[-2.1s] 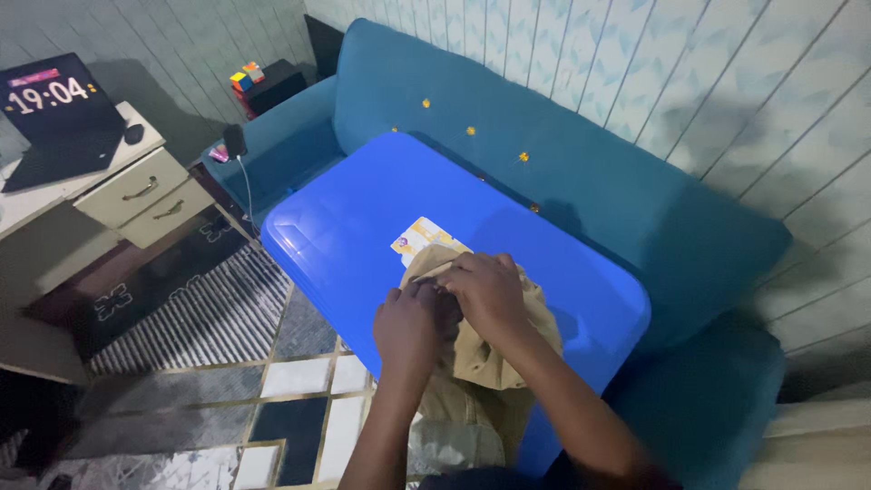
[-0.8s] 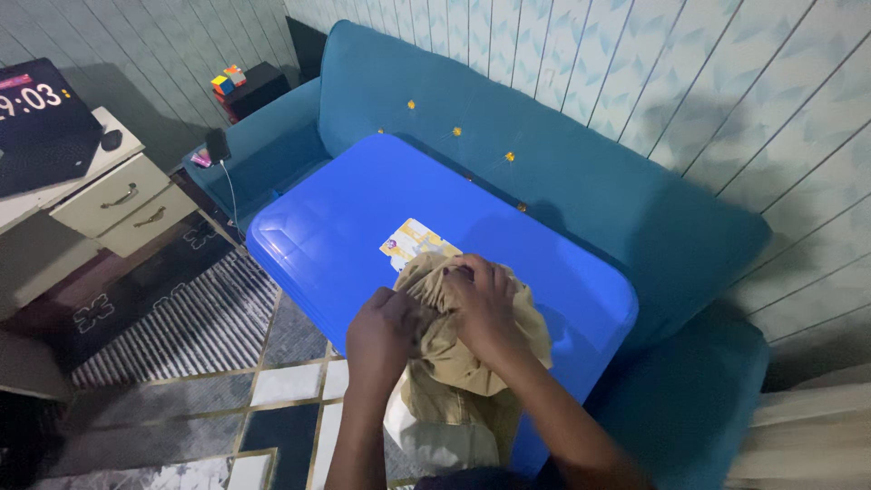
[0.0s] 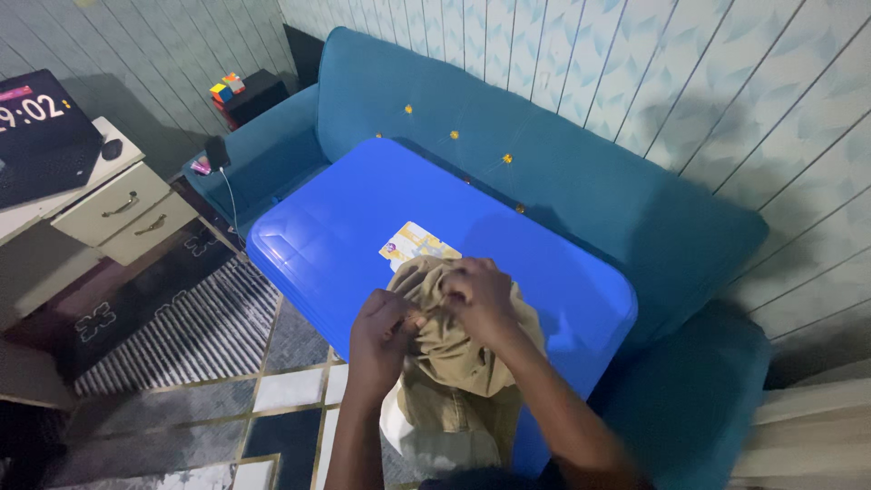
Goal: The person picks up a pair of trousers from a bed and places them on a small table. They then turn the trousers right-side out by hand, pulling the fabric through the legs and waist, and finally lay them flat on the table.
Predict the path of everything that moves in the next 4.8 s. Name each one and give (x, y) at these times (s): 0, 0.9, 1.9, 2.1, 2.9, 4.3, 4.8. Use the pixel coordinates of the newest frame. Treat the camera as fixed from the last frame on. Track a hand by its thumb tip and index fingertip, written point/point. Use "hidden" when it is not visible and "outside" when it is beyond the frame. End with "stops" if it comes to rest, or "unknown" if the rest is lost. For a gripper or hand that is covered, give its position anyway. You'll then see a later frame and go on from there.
left hand: (421, 324)/(414, 310) (419, 313)/(412, 312) (441, 335)/(433, 336) (443, 343)/(434, 344) (427, 354)/(422, 354) (428, 347)/(429, 344) (395, 325)/(398, 329)
right hand: (448, 297)/(449, 290) (436, 301)/(443, 288) (449, 289)/(453, 284) (462, 275)/(464, 271) (456, 287)/(453, 278) (471, 368)/(476, 292) (464, 343)/(472, 298)

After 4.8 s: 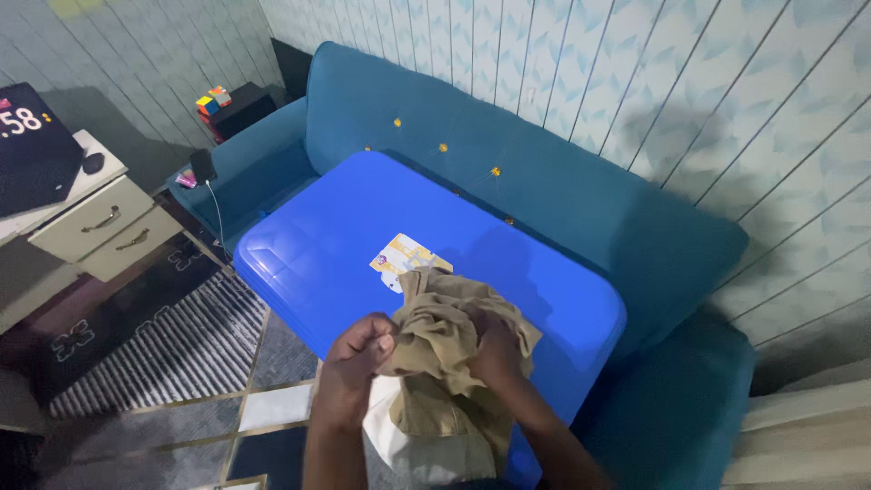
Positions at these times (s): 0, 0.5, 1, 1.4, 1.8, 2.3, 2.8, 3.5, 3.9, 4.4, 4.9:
khaki trousers: (449, 365) (440, 382) (451, 374) (452, 366) (447, 377) (446, 375) (452, 372) (462, 366) (452, 364) (437, 390) (441, 396)
left hand: (389, 339)/(392, 343) (398, 343)/(390, 334) (411, 348)/(401, 344) (404, 338)/(398, 335) (421, 345)/(409, 335) (408, 337)/(400, 336) (408, 347)/(397, 340) (423, 383)/(415, 374) (392, 350)/(380, 338) (389, 358)/(377, 353) (426, 398)/(442, 376)
right hand: (459, 354)/(466, 309) (429, 347)/(416, 307) (442, 279)/(442, 280) (464, 271)/(468, 271) (431, 304)/(440, 300) (434, 323)/(439, 299) (449, 312)/(445, 286) (481, 276)/(480, 268) (477, 286)/(476, 279) (429, 358)/(417, 338) (435, 377)/(440, 361)

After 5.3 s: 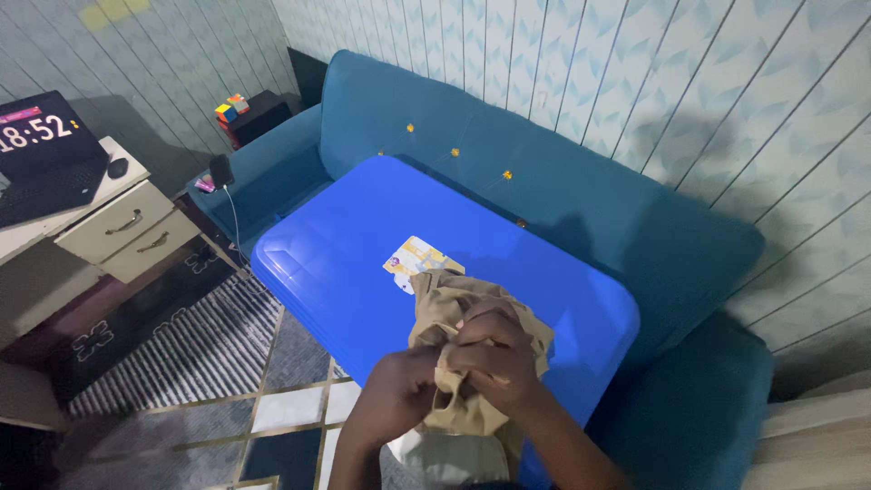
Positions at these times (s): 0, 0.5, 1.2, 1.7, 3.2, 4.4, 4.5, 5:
khaki trousers: (456, 397) (447, 348) (458, 331) (436, 295) (470, 329) (484, 327) (485, 328) (455, 337)
left hand: (439, 390)/(452, 375) (343, 282)/(306, 259) (416, 304)/(395, 290) (370, 259)/(341, 245) (419, 325)/(433, 316) (478, 365)/(483, 357) (478, 363)/(484, 353) (403, 333)/(399, 338)
right hand: (452, 365)/(457, 358) (481, 320)/(490, 292) (483, 368)/(538, 293) (505, 346)/(512, 329) (511, 317)/(509, 320) (529, 319)/(512, 307) (534, 317)/(516, 307) (505, 314)/(529, 289)

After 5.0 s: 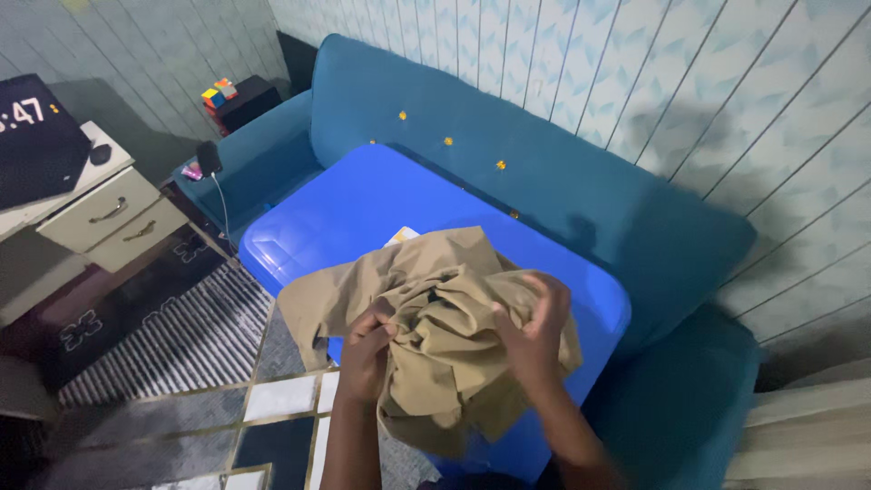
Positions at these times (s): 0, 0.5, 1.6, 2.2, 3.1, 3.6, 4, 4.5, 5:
khaki trousers: (446, 333) (430, 334) (413, 339) (410, 342) (420, 353) (431, 345) (428, 348) (421, 348) (416, 358)
left hand: (393, 329)/(389, 334) (378, 335)/(373, 338) (355, 310)/(348, 307) (392, 326)/(381, 317) (402, 323)/(396, 301) (384, 324)/(375, 315) (362, 311)/(360, 310) (385, 315)/(375, 306) (373, 326)/(367, 312)
right hand: (497, 309)/(523, 284) (469, 316)/(465, 301) (461, 351)/(453, 333) (431, 345)/(426, 332) (431, 328)/(437, 312) (475, 304)/(476, 295) (475, 305)/(477, 298) (446, 355)/(435, 337) (454, 359)/(444, 345)

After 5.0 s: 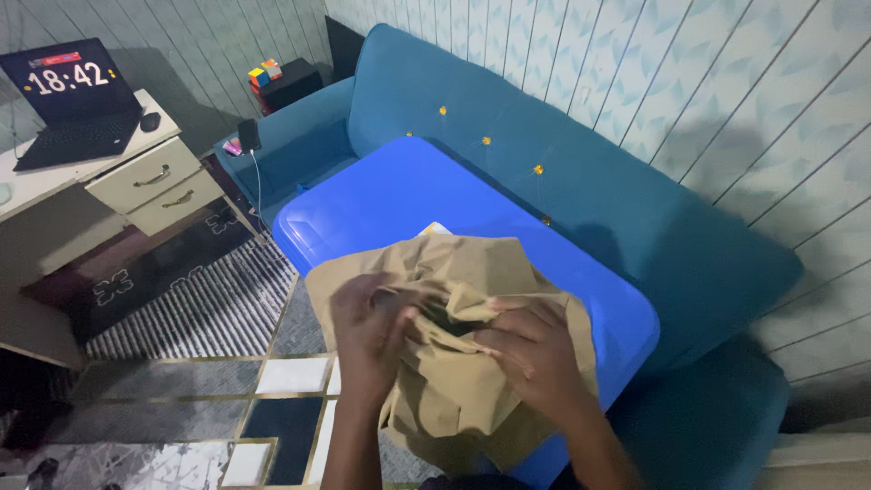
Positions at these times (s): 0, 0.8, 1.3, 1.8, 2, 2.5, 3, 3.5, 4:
khaki trousers: (452, 347) (457, 319) (447, 331) (449, 339) (446, 338) (457, 339) (473, 334) (475, 340) (467, 345)
left hand: (412, 311)/(409, 296) (437, 356)/(437, 344) (351, 294)/(347, 290) (431, 316)/(426, 309) (416, 307)/(412, 304) (407, 311)/(407, 302) (432, 370)/(430, 363) (448, 357)/(451, 335) (446, 324)/(436, 327)
right hand: (488, 353)/(480, 338) (455, 388)/(446, 380) (469, 363)/(465, 354) (464, 346)/(455, 323) (476, 348)/(460, 327) (506, 326)/(503, 314) (533, 292)/(540, 284) (496, 332)/(498, 329) (509, 350)/(495, 336)

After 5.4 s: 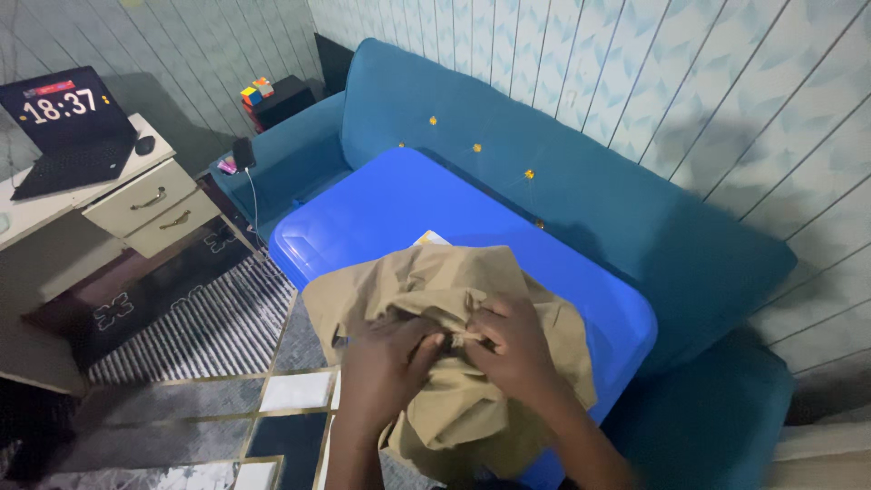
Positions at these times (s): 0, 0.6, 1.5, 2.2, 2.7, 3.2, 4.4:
khaki trousers: (456, 357) (443, 351) (466, 354) (473, 352) (460, 353) (440, 353) (458, 341)
left hand: (444, 337)/(441, 323) (417, 310)/(408, 305) (458, 347)/(439, 308) (452, 347)/(447, 335) (451, 335)/(441, 335) (397, 309)/(400, 313) (454, 358)/(422, 282)
right hand: (465, 344)/(472, 328) (459, 364)/(468, 349) (475, 320)/(481, 308) (482, 313)/(490, 307) (472, 328)/(476, 317) (452, 359)/(448, 345) (481, 313)/(475, 283)

